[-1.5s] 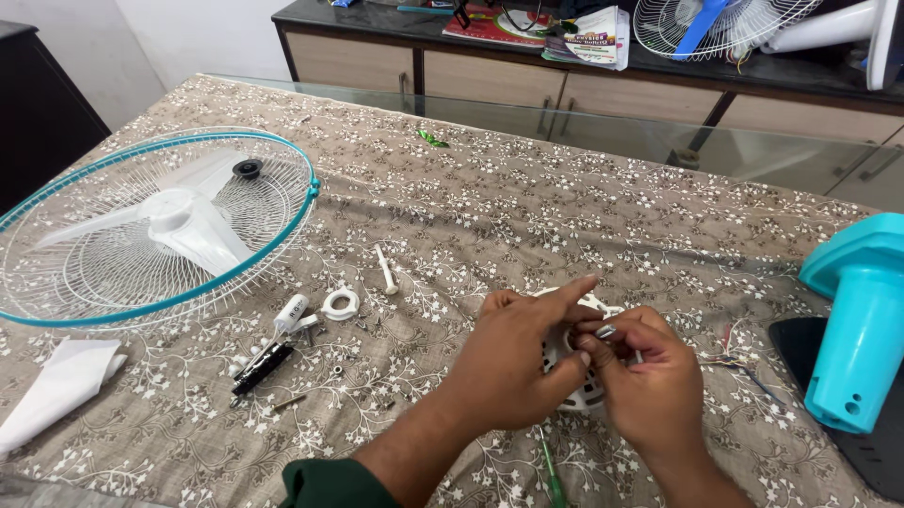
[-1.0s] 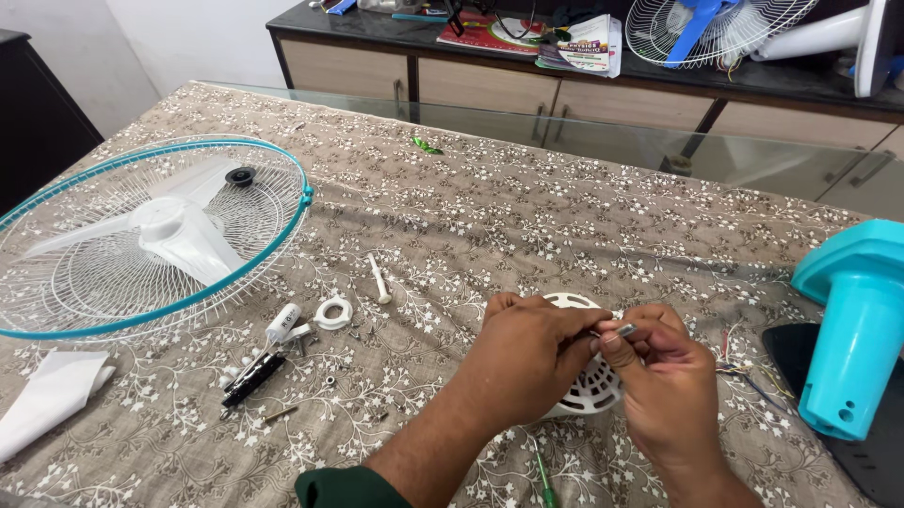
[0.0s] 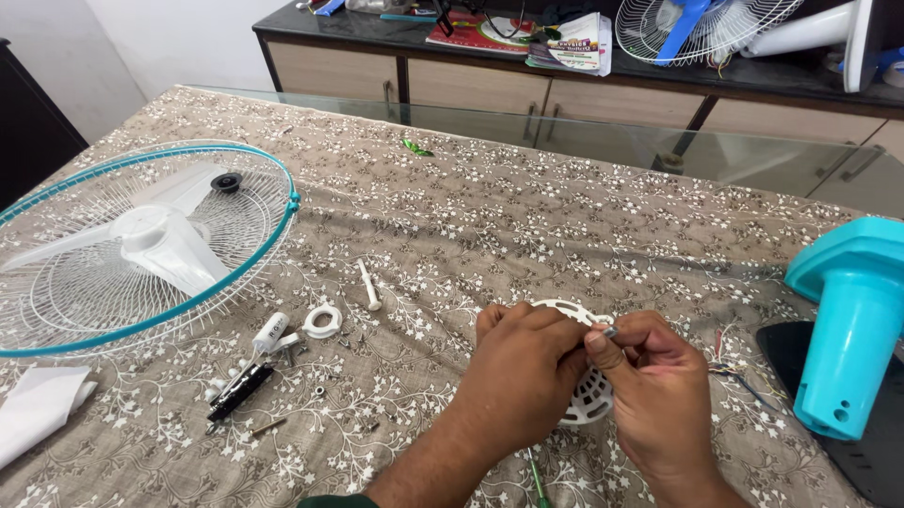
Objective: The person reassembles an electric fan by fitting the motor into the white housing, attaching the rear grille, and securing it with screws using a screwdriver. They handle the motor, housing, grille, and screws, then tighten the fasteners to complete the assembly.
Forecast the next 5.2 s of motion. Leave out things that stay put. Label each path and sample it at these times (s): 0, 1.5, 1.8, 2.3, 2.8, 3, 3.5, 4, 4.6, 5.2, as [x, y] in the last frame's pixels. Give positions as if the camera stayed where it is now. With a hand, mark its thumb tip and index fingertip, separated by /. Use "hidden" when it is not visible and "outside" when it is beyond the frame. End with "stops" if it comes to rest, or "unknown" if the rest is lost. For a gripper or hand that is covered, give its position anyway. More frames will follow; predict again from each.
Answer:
white fan motor housing with shaft: [564, 361] [567, 360] [568, 361] [568, 366] [574, 382] stops
left hand: [589, 353]/[582, 353] [586, 346]/[583, 340] [588, 348]/[583, 346] [585, 357]/[584, 344] [594, 378]/[595, 366] [596, 377]/[600, 367] [602, 377]/[604, 370] stops
right hand: [596, 341]/[602, 343] [583, 388]/[595, 380] [587, 394]/[596, 380] [581, 411]/[593, 397] [588, 437]/[600, 415] [589, 432]/[596, 411] [608, 402]/[615, 400] [600, 409]/[599, 397] [597, 428]/[600, 410] [590, 425]/[595, 405]

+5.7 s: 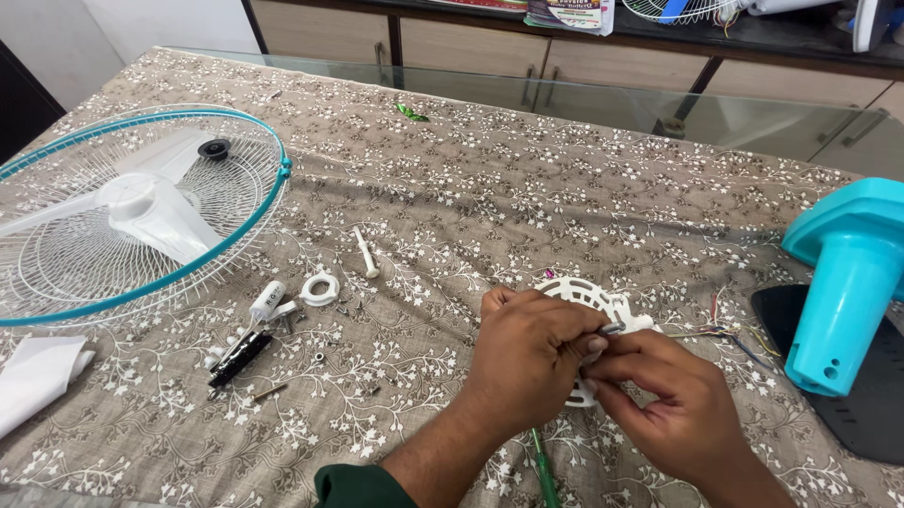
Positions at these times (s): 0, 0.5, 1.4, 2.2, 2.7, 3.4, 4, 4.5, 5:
green-handled screwdriver: [542, 467] [542, 467] [542, 467] [542, 467] [542, 467] [542, 467] [542, 467] [537, 438] [539, 493]
left hand: [602, 338]/[601, 329] [605, 335]/[603, 328] [598, 336]/[597, 327] [590, 332]/[593, 327] [591, 329]/[590, 332] [593, 329]/[596, 330] [589, 324]/[590, 324] [584, 315]/[587, 309] [583, 316]/[584, 307]
right hand: [595, 389]/[593, 371] [592, 380]/[597, 362] [590, 380]/[591, 363] [589, 391]/[592, 380] [587, 389]/[584, 367] [590, 389]/[590, 375] [594, 436]/[617, 436] [551, 476]/[538, 452] [562, 489]/[548, 462]

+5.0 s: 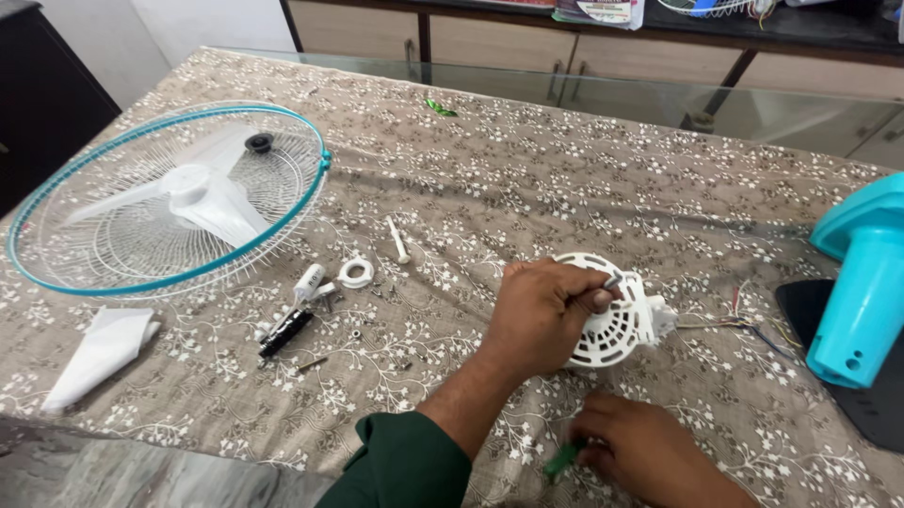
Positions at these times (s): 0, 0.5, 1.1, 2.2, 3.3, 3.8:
green-handled screwdriver: [565, 456] [745, 307] [659, 285] [666, 260] [662, 266] [655, 256]
left hand: [611, 294]/[612, 286] [610, 286]/[614, 282] [609, 283]/[611, 284] [603, 283]/[610, 281] [606, 277]/[603, 280] [602, 275]/[601, 281]
right hand: [587, 462]/[573, 436] [706, 331]/[797, 277] [640, 316]/[685, 261] [629, 318]/[655, 276] [621, 313]/[661, 281] [617, 319]/[664, 262]

